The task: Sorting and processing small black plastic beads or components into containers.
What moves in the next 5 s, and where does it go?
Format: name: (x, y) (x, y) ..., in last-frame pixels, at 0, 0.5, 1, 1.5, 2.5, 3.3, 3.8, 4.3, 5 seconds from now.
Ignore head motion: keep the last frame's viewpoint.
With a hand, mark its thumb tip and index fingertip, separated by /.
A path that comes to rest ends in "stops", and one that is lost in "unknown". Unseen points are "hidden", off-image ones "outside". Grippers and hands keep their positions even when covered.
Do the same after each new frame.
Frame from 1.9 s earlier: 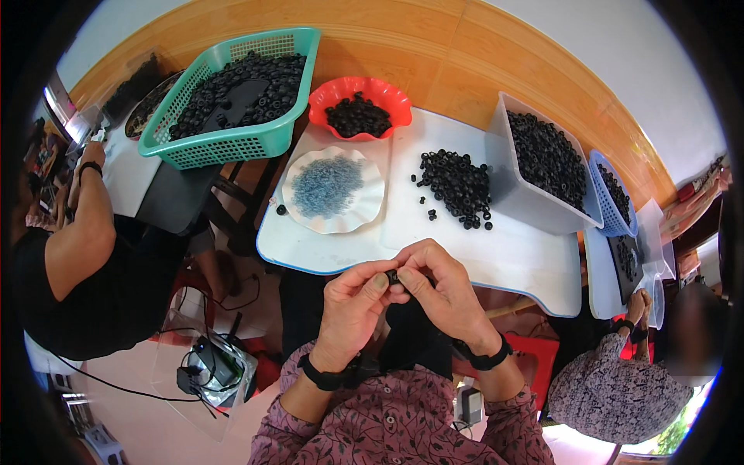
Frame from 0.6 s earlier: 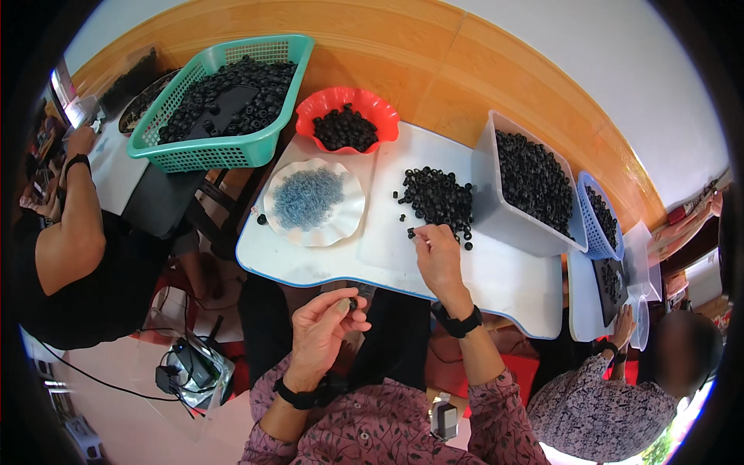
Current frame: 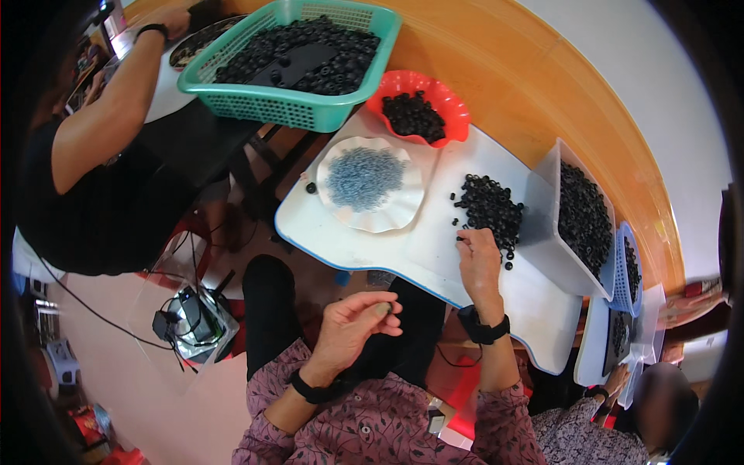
black plastic cap: (389, 308) (393, 318) (383, 305) (388, 305) (428, 304) (424, 304) (428, 307) (431, 313) (432, 316)
small black plastic sleeve: (460, 237) (460, 258) (459, 299) (464, 324) (477, 337) (451, 318) (448, 320) (452, 328) (453, 333)
left hand: (381, 306)/(393, 295) (387, 316)/(399, 307) (375, 302)/(389, 291) (377, 302)/(392, 290) (413, 300)/(431, 288) (411, 301)/(428, 289) (415, 306)/(431, 292) (418, 311)/(434, 297) (421, 316)/(432, 301)
right hand: (464, 243)/(462, 236) (472, 249)/(474, 242) (468, 284)/(461, 273) (461, 304)/(456, 285) (455, 320)/(457, 303) (436, 313)/(441, 300) (436, 315)/(442, 303) (437, 319)/(445, 308) (439, 322)/(448, 312)

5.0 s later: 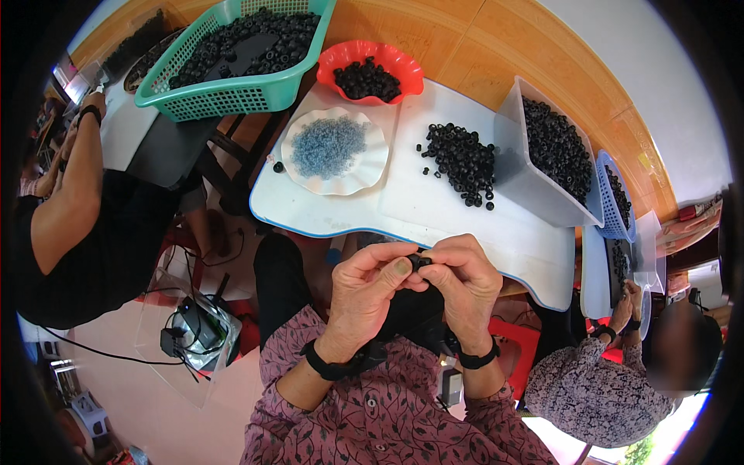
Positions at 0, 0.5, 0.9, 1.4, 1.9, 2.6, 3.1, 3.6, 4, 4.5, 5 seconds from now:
black plastic cap: (414, 262) (412, 261) (409, 260) (410, 261) (410, 266) (404, 269) hidden hidden hidden hidden (379, 254)
left hand: (403, 263)/(411, 246) (400, 263)/(408, 247) (395, 259)/(408, 247) (392, 257)/(406, 249) (397, 268)/(407, 253) (390, 266)/(401, 255) (397, 270)/(404, 260) (399, 273)/(403, 263) (396, 269)/(401, 257) (378, 255)/(387, 246) (362, 247)/(377, 243)
right hand: (423, 267)/(429, 255) (420, 269)/(426, 253) (421, 268)/(426, 252) (421, 268)/(425, 253) (421, 271)/(426, 259) (415, 275)/(420, 261) (408, 280)/(415, 269) (413, 285)/(413, 273) (409, 260)/(386, 257) (397, 242)/(375, 246) (387, 261)/(380, 237)

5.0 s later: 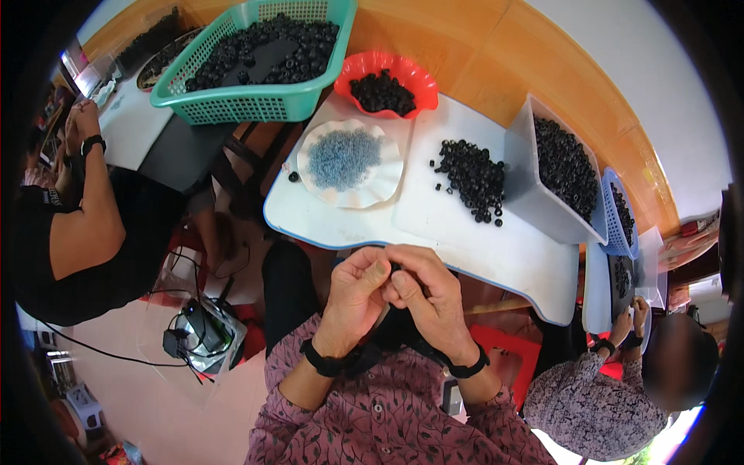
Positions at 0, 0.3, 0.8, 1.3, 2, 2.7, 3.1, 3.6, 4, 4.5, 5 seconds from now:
small black plastic sleeve: hidden hidden hidden hidden hidden (435, 216) (432, 217) (450, 222) (461, 217) stops
right hand: (402, 276)/(396, 252) (396, 262)/(398, 246) (427, 117)/(430, 115) (449, 227)/(449, 222) (487, 232)/(503, 214) (458, 208)/(461, 195) (437, 223)/(438, 211) (448, 225)/(453, 217) (463, 224)/(471, 212) (450, 197)/(452, 188) (430, 178)/(431, 175)

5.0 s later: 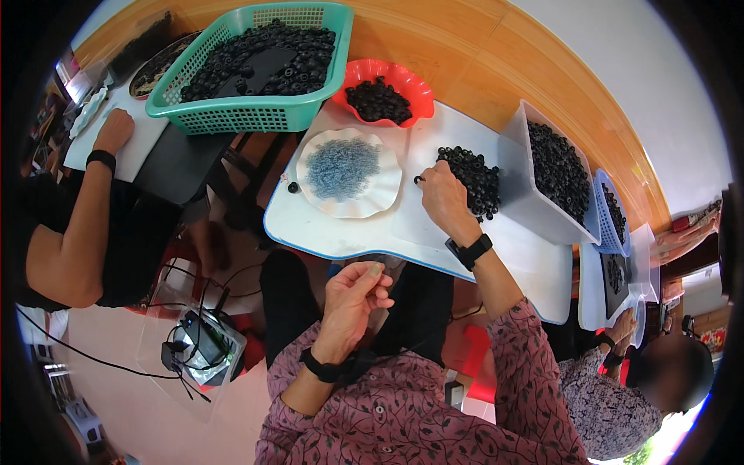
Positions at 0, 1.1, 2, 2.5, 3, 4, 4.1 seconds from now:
black plastic cap: (417, 179) hidden (329, 258) (342, 267) (344, 262) (374, 268) (374, 268)
tiny translucent blue ring: hidden hidden hidden hidden (374, 201) (386, 265) (387, 265)
left hand: (376, 268)/(382, 267) (364, 260)/(366, 247) (329, 260)/(341, 239) (342, 267)/(352, 249) (346, 263)/(354, 245) (371, 274)/(374, 251) (371, 274)/(375, 252)
right hand: (427, 185)/(427, 181) (380, 261)/(375, 251) (364, 196)/(370, 196) (368, 194)/(373, 191) (379, 207)/(377, 202) (397, 266)/(394, 253) (397, 266)/(394, 254)

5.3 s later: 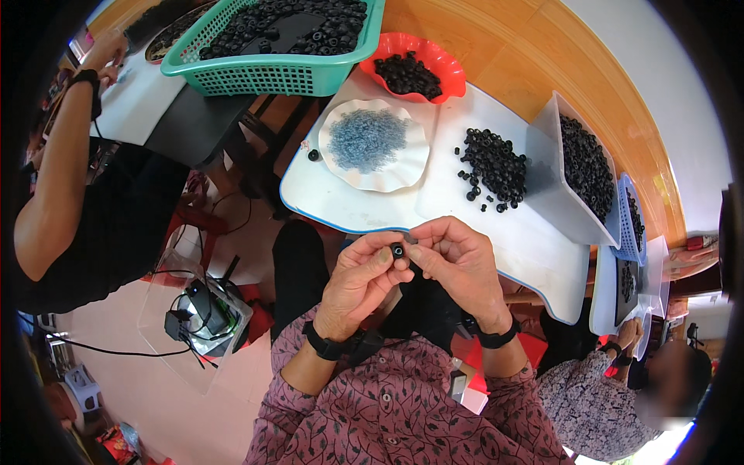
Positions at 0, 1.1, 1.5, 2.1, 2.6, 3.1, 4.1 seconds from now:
black plastic cap: (398, 250) (401, 255) (409, 257) (418, 260) (425, 256) stops
tiny translucent blue ring: (398, 250) (402, 255) (410, 257) (419, 257) (426, 257) stops
left hand: (386, 253)/(397, 236) (387, 256)/(401, 238) (396, 258)/(408, 242) (412, 263)/(420, 248) (414, 258)/(425, 244) stops
right hand: (416, 250)/(415, 233) (420, 270)/(420, 260) (425, 273)/(423, 263) (437, 272)/(435, 264) (439, 272)/(440, 263) (442, 271)/(442, 265) (486, 229)/(485, 222)

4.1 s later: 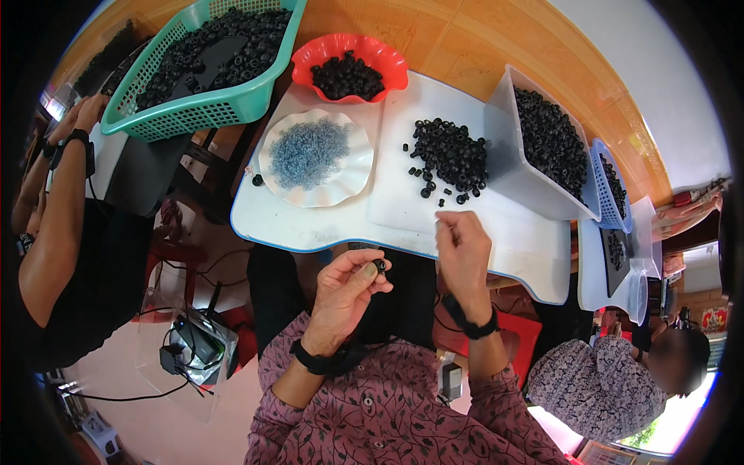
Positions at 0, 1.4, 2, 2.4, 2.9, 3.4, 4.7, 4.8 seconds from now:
small black plastic sleeve: (442, 202) (407, 259) (395, 272) (395, 269) (391, 271) (391, 274) stops
right hand: (445, 226)/(442, 218) (417, 261)/(405, 246) (398, 277)/(394, 264) (397, 276)/(398, 266) (392, 277)/(396, 267) (391, 279)/(395, 269) stops

